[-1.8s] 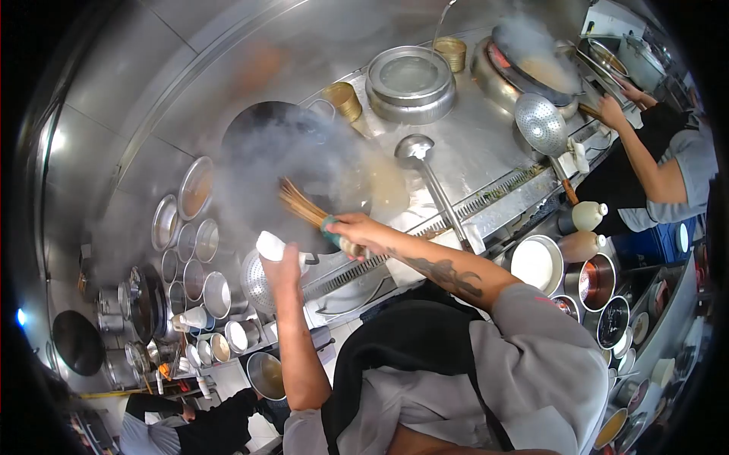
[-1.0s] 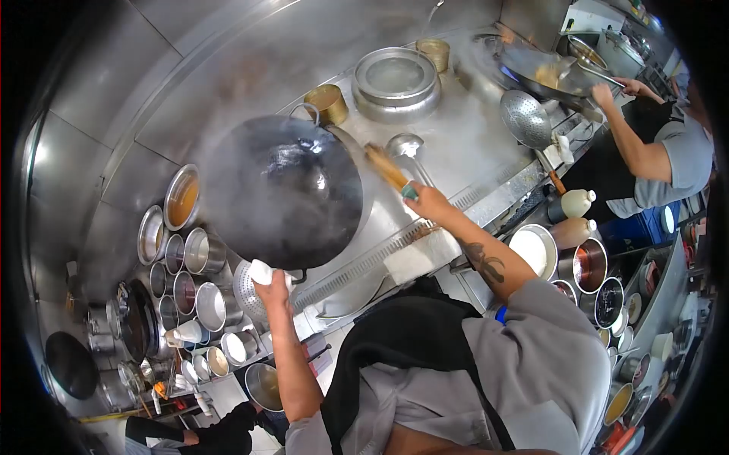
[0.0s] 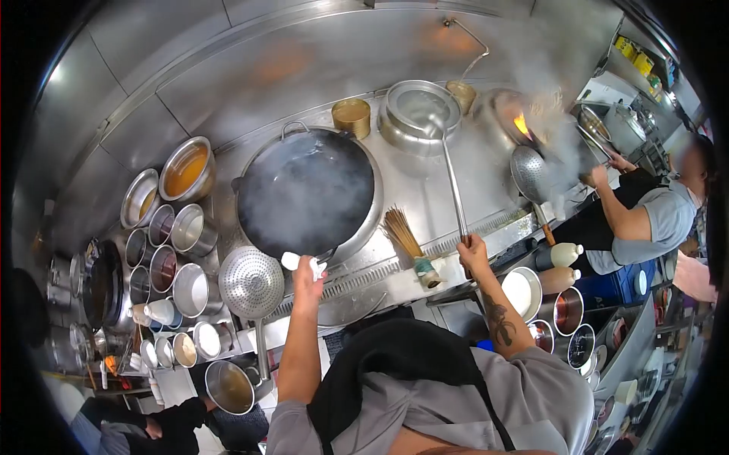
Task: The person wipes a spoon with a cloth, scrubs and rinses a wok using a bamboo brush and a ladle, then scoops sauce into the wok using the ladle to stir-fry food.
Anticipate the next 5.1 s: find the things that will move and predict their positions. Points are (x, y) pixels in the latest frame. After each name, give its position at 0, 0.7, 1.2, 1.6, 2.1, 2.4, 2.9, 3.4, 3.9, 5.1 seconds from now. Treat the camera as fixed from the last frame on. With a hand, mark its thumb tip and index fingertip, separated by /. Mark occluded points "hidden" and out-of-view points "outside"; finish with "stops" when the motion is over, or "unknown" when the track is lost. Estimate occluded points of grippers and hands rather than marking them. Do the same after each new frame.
bamboo wok brush: (411, 247) (411, 247) (411, 247) (411, 247) (411, 247) (411, 247) (407, 239) (407, 189) (327, 198) (300, 182)
long steel ladle with wooden grip: (451, 182) (436, 123) (409, 166) (349, 222) (398, 151) (437, 207) (445, 231) stops
white cloth: (301, 264) (289, 362) (289, 347) (287, 348) (291, 348) (297, 337) (307, 333) (294, 344) (287, 361) (285, 376)
left hand: (311, 257)/(311, 257) (287, 351)/(290, 351) (272, 338)/(287, 334) (272, 339)/(287, 334) (277, 342)/(290, 334) (283, 328)/(297, 325) (293, 323)/(305, 321) (285, 335)/(293, 330) (278, 354)/(288, 352) (279, 371)/(282, 363)
right hand: (459, 245)/(461, 244) (442, 133)/(448, 135) (450, 178)/(428, 182) (379, 231)/(370, 238) (418, 216)/(422, 190) (457, 252)/(460, 236) (412, 263)/(423, 254) (419, 209)/(422, 213) (344, 207)/(342, 200) (306, 188)/(313, 183)

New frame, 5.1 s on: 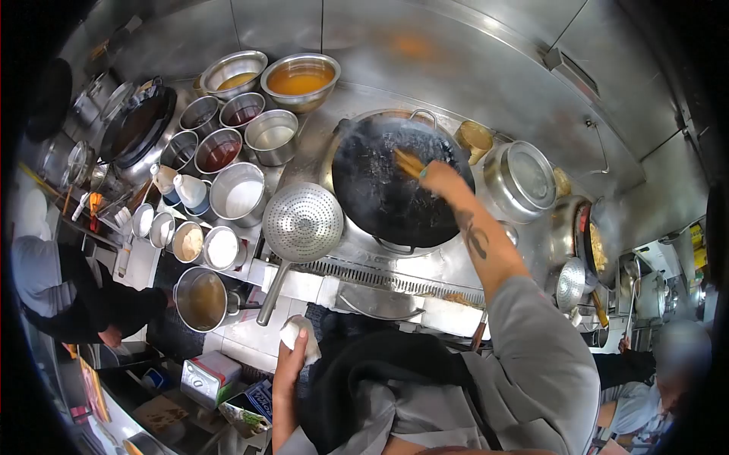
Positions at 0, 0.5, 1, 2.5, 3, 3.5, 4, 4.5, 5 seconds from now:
black wok: (402, 181) (402, 181) (402, 181) (402, 182) (400, 193) (428, 184) (445, 180) (394, 189) (404, 184)
bamboo wok brush: (416, 168) (445, 209) (418, 219) (471, 296) (517, 263) (435, 225) (431, 276) (491, 270) (460, 284)
long steel ladle with wooden grip: (487, 301) (487, 301) (487, 301) (487, 301) (487, 301) (487, 301) (487, 301) (487, 301) (502, 279)
white cloth: (301, 338) (300, 339) (298, 350) (378, 245) (356, 256) (375, 238) (387, 228) (336, 243) (370, 242)
left hand: (302, 332)/(302, 323) (300, 337)/(301, 324) (294, 352)/(298, 340) (397, 234)/(398, 239) (381, 263)/(380, 262) (408, 260)/(395, 235) (421, 250)/(408, 219) (364, 252)/(362, 247) (394, 243)/(392, 240)
right hand: (424, 179)/(430, 178) (461, 222)/(466, 217) (437, 228)/(437, 219) (478, 305)/(468, 309) (517, 288)/(511, 282) (446, 249)/(442, 238) (442, 319)/(447, 292) (488, 294)/(491, 289) (481, 325)/(489, 318)

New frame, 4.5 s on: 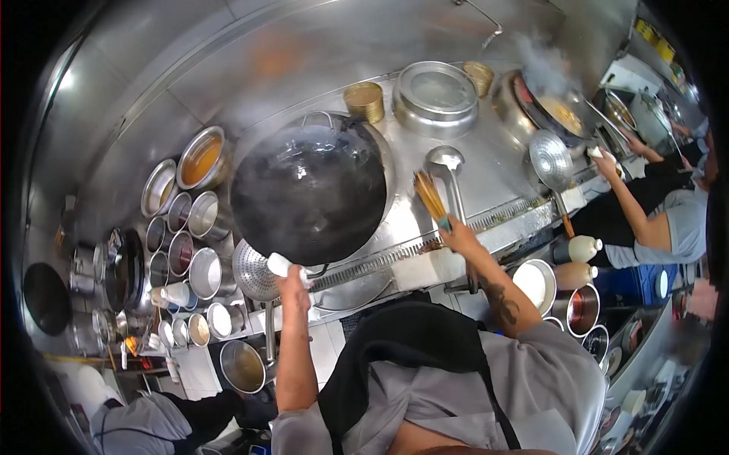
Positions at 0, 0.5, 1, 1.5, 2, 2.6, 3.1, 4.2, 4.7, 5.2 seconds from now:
black wok: (309, 195) (315, 184) (316, 178) stops
bamboo wok brush: (434, 205) (424, 237) stops
long steel ladle with wooden grip: (457, 205) (462, 202) (477, 153) (375, 124) (359, 152) (415, 198) (426, 205) (364, 185) (334, 193) (259, 177)
white cloth: (285, 268) (312, 250) (321, 244) (307, 303) (306, 303) stops
left hand: (296, 265)/(295, 262) (317, 243)/(317, 240) (319, 236)/(324, 236) (304, 312)/(284, 300) (303, 315)/(276, 298) (430, 313)/(421, 297) (443, 304)/(437, 289) (357, 407)/(354, 406) (395, 425)/(394, 424) (393, 412)/(397, 411)
right hand: (441, 230)/(445, 222) (467, 259)/(473, 247) (479, 210)/(480, 204) (371, 195)/(370, 183) (378, 220)/(372, 211) (446, 256)/(443, 249) (462, 271)/(457, 260) (404, 219)/(405, 217) (373, 224)/(380, 227) (279, 213)/(284, 213)

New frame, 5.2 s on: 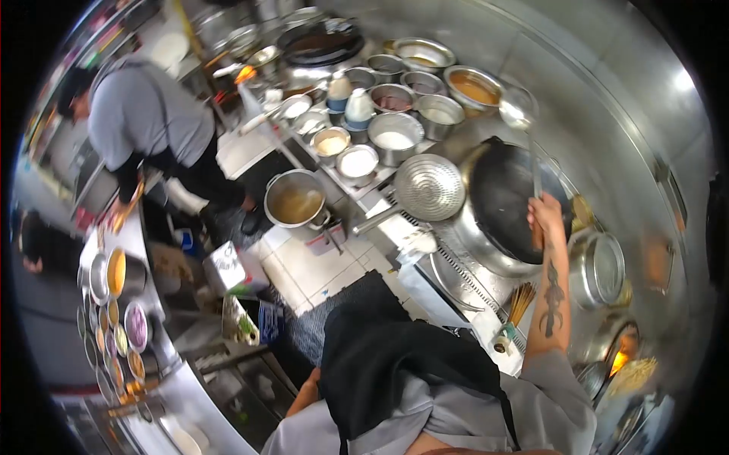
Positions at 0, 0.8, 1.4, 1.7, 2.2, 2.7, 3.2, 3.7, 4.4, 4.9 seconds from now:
long steel ladle with wooden grip: (533, 165) (478, 98) (549, 182) (571, 214) (543, 302) outside outside outside outside outside
left hand: (320, 367)/(322, 369) (294, 288)/(296, 291) (321, 279)/(322, 280) (348, 288)/(348, 288) (362, 269)/(359, 269) (404, 306)/(402, 302) outside outside stops
right hand: (532, 198)/(534, 203) (479, 115)/(479, 119) (543, 213)/(542, 215) (553, 264)/(556, 256) (507, 336)/(514, 329) outside outside outside outside outside

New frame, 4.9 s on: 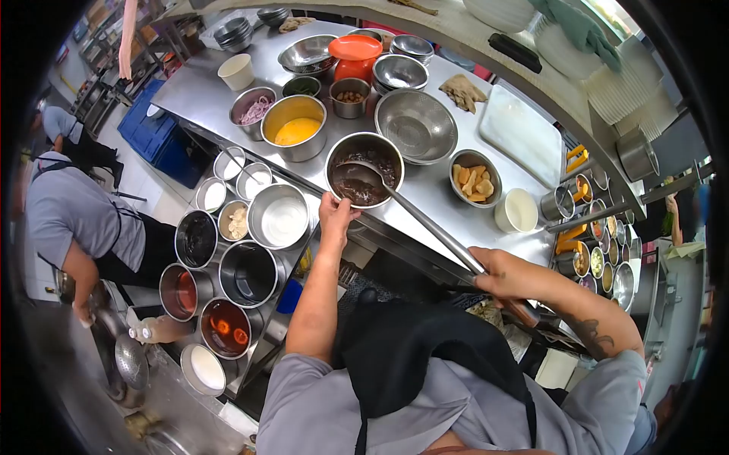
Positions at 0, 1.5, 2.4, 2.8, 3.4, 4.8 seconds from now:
long steel ladle with wooden grip: (427, 225) (458, 206) (458, 224) (330, 378) outside outside
left hand: (348, 198)/(343, 200) (459, 228)/(453, 224) (411, 286)/(406, 284) (344, 381)/(341, 381) (367, 446)/(369, 444) (263, 418)/(257, 427)
right hand: (479, 281)/(468, 269) (504, 262)/(483, 250) (504, 249)/(480, 249) (437, 380)/(403, 376) outside outside

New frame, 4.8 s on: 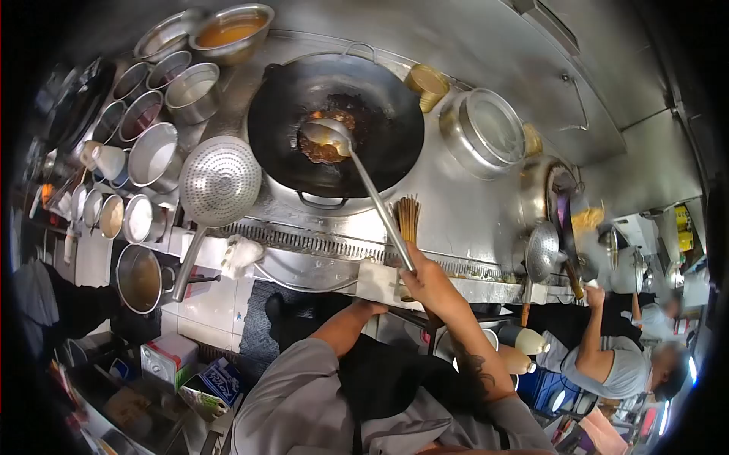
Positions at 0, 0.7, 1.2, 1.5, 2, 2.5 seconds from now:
long steel ladle with wooden grip: (370, 193) (355, 199) (345, 183) (379, 179) (351, 189) (338, 181)
left hand: (398, 298)/(402, 279) (219, 361)/(216, 359) (257, 403)/(257, 403) (213, 380)/(213, 378) (234, 372)/(236, 372) (246, 370)/(246, 367)
right hand: (406, 274)/(406, 243) (385, 252)/(383, 238) (369, 211)/(372, 214) (388, 210)/(389, 212) (370, 226)/(369, 220) (365, 228)/(362, 225)

